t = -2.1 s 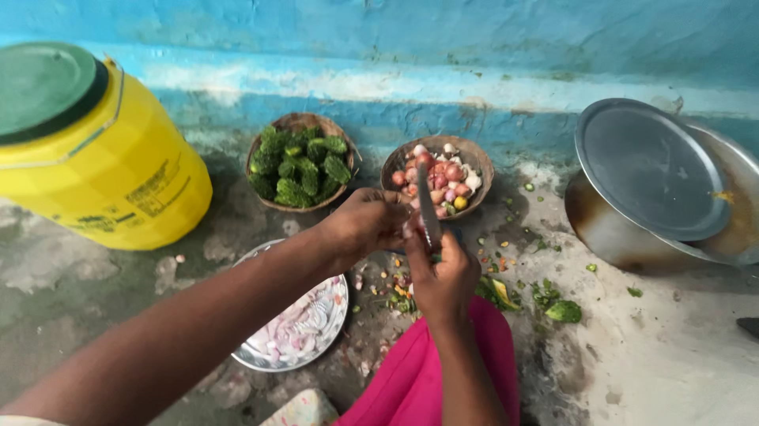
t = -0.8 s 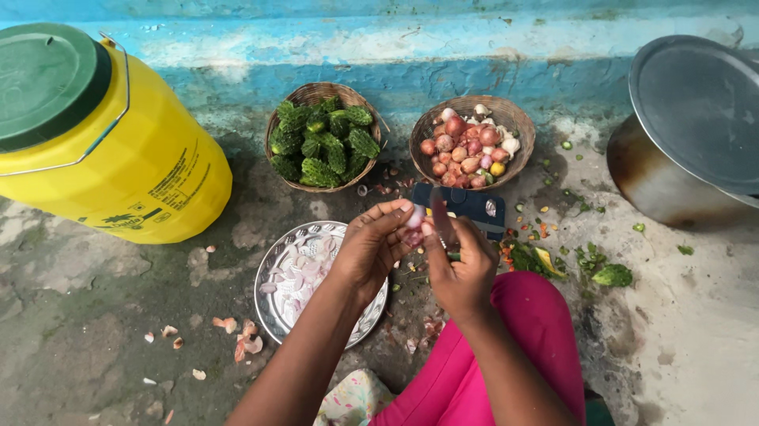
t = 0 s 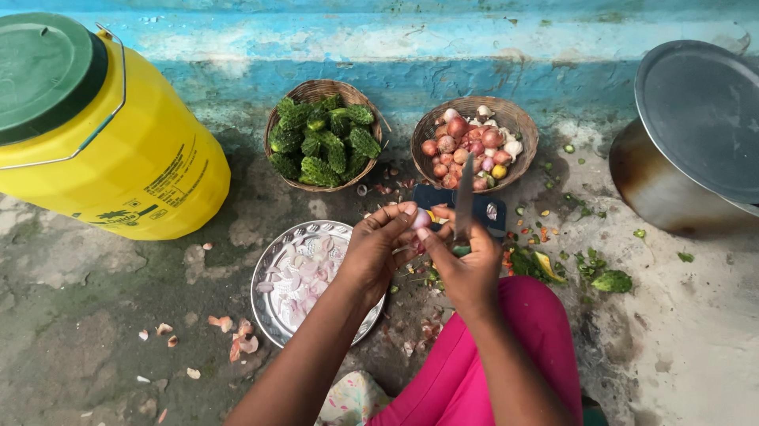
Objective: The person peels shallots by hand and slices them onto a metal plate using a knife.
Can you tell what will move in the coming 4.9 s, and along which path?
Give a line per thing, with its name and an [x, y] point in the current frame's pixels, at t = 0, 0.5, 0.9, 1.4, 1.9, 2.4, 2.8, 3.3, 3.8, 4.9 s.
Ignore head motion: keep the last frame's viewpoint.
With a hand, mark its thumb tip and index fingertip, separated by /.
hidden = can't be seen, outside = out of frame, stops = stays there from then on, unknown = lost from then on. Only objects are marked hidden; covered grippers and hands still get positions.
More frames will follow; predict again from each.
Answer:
green-handled knife: [461, 230] [459, 234] [475, 221] [441, 222] [435, 227] [435, 230] [433, 224] [415, 235] [447, 205] [499, 210]
small purple shallot: [419, 219] [417, 221] [415, 220] [404, 220] [413, 218] [413, 219] [414, 216] [417, 207] [419, 200] [438, 206]
left hand: [409, 210]/[414, 211] [407, 211]/[412, 213] [394, 215]/[410, 210] [393, 207]/[405, 216] [400, 215]/[414, 210] [402, 217]/[418, 211] [404, 215]/[420, 208] [402, 197]/[412, 205] [407, 194]/[415, 189] [428, 212]/[434, 191]
right hand: [424, 231]/[434, 211] [429, 228]/[431, 223] [444, 220]/[446, 217] [418, 229]/[424, 226] [407, 234]/[436, 241] [410, 233]/[430, 238] [423, 225]/[419, 231] [403, 241]/[412, 246] [421, 214]/[428, 207] [468, 213]/[487, 193]

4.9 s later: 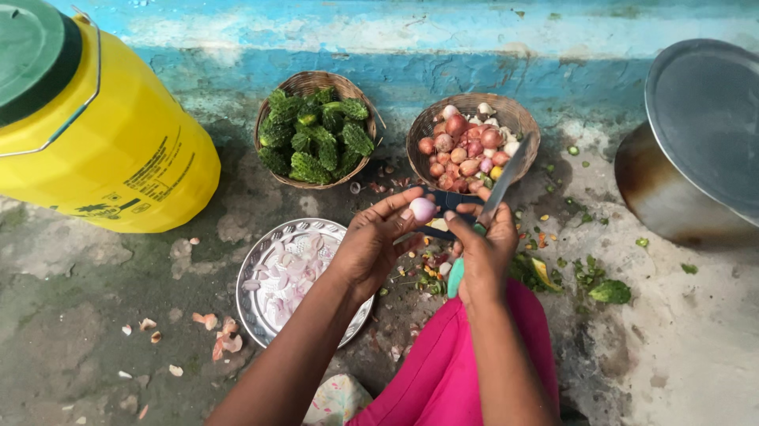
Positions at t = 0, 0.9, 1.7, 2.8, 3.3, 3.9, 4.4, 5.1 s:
green-handled knife: [486, 217] [489, 232] [386, 237] [423, 232] [397, 243] [388, 247] [403, 247] [395, 260]
small purple shallot: [422, 209] [398, 209] [365, 225] [365, 228] [366, 234] [363, 245] [374, 249] [369, 267]
left hand: [411, 215]/[419, 193] [382, 213]/[399, 188] [349, 222]/[365, 208] [351, 239]/[364, 203] [356, 242]/[371, 213] [349, 244]/[373, 237] [357, 250]/[386, 234] [361, 253]/[378, 274]
right hand: [454, 219]/[475, 198] [455, 237]/[478, 209] [366, 241]/[375, 240] [384, 245]/[398, 225] [362, 248]/[379, 242] [355, 263]/[371, 246] [386, 258]/[378, 256] [361, 288]/[375, 264]

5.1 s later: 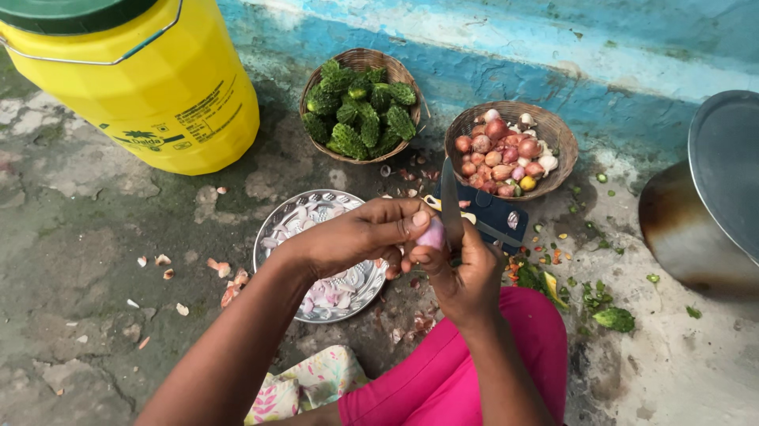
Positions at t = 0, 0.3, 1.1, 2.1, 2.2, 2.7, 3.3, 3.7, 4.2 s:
green-handled knife: [453, 233] [448, 236] [427, 243] [432, 248] [441, 250] [438, 255] [403, 268] [452, 255] [470, 233]
small purple shallot: [429, 234] [424, 242] [406, 254] [412, 261] [419, 258] [419, 264] [408, 247] [412, 226] [412, 219]
left hand: [428, 218]/[434, 244] [428, 218]/[442, 237] [422, 235]/[427, 254] [415, 255]/[430, 252] [426, 235]/[413, 271] [424, 249]/[435, 264] [407, 241]/[409, 257] [413, 218]/[406, 220] [409, 192]/[398, 238]
right hand: [420, 252]/[428, 236] [406, 257]/[429, 241] [381, 266]/[422, 223] [390, 274]/[422, 237] [402, 277]/[422, 251] [396, 279]/[425, 230] [383, 263]/[425, 266] [418, 236]/[427, 225] [429, 230]/[439, 221]

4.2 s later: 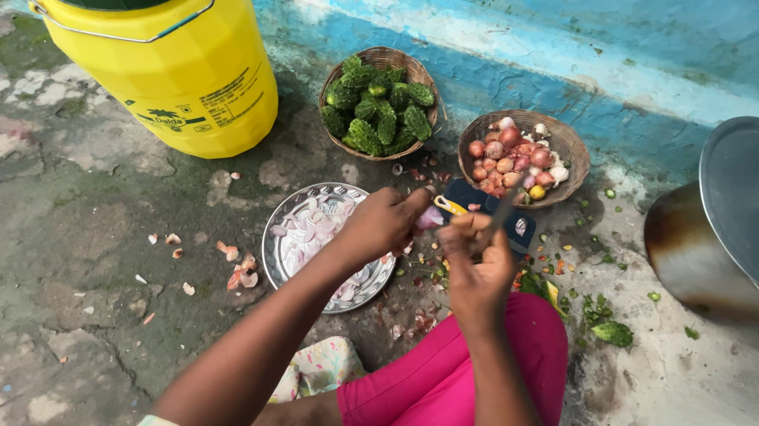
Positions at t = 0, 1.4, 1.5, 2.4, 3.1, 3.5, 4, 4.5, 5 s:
green-handled knife: [487, 235] [504, 244] [493, 247] [495, 237] [525, 243] [514, 248] [508, 247] [485, 237] [509, 238]
small purple shallot: [429, 218] [451, 218] [451, 217] [435, 218] [446, 212] [449, 221] [449, 226] [441, 222] [448, 215]
left hand: [429, 191]/[413, 235] [445, 209]/[457, 217] [446, 210]/[456, 218] [430, 192]/[441, 231] [434, 189]/[448, 226] [441, 202]/[445, 236] [447, 223]/[451, 237] [441, 239]/[449, 221] [443, 226]/[453, 211]
right hand: [447, 229]/[457, 221] [461, 235]/[465, 217] [462, 238]/[468, 215] [460, 231]/[454, 234] [510, 230]/[502, 233] [478, 230]/[487, 210] [458, 239]/[464, 220] [448, 236]/[458, 231] [455, 231]/[472, 217]

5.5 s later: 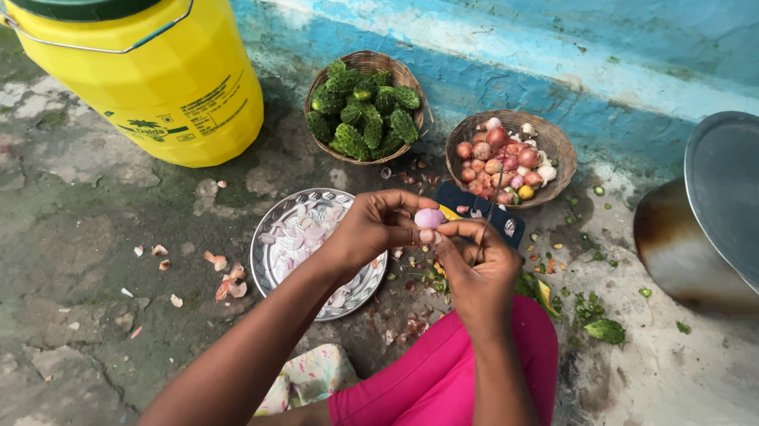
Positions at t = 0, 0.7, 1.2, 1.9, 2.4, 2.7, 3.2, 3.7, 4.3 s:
green-handled knife: [485, 238] [477, 239] [481, 240] [497, 242] [414, 235] [378, 224] [370, 225] [337, 255] [365, 270]
small purple shallot: [429, 219] [433, 220] [432, 219] [424, 211] [369, 214] [365, 221] [355, 228] hidden hidden
left hand: [427, 237]/[433, 210] [429, 233]/[437, 212] [430, 229]/[435, 212] [414, 221]/[432, 192] [367, 217]/[368, 202] [369, 223]/[369, 214] [359, 226]/[358, 219] [345, 242]/[340, 255] [320, 238]/[320, 235]
right hand: [437, 235]/[442, 230] [441, 233]/[447, 235] [443, 231]/[445, 229] [464, 237]/[483, 212] [369, 248]/[399, 227] [357, 233]/[381, 232] [350, 242]/[377, 232] [343, 269]/[348, 272] [345, 252]/[360, 278]

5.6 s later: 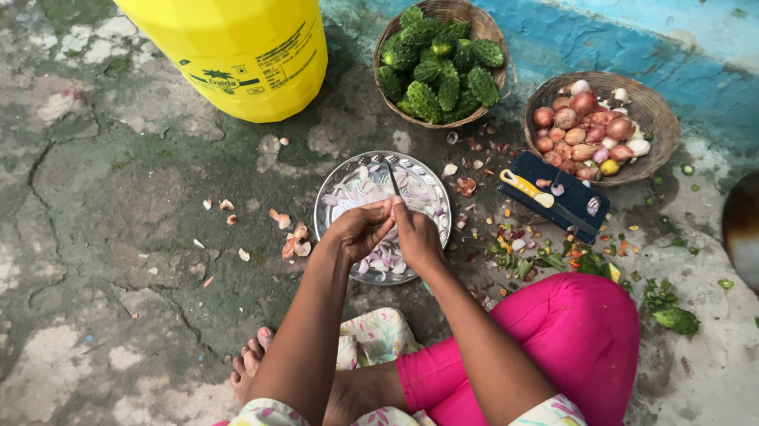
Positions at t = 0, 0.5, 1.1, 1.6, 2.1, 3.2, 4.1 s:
green-handled knife: [402, 209] [408, 246] [403, 208] [402, 216] [404, 211] [398, 209] [393, 213]
right hand: [398, 201]/[396, 225] [400, 202]/[402, 234] [394, 200]/[396, 222] [392, 200]/[391, 225] [392, 206]/[399, 226] [392, 204]/[395, 230] [391, 220]/[402, 227]

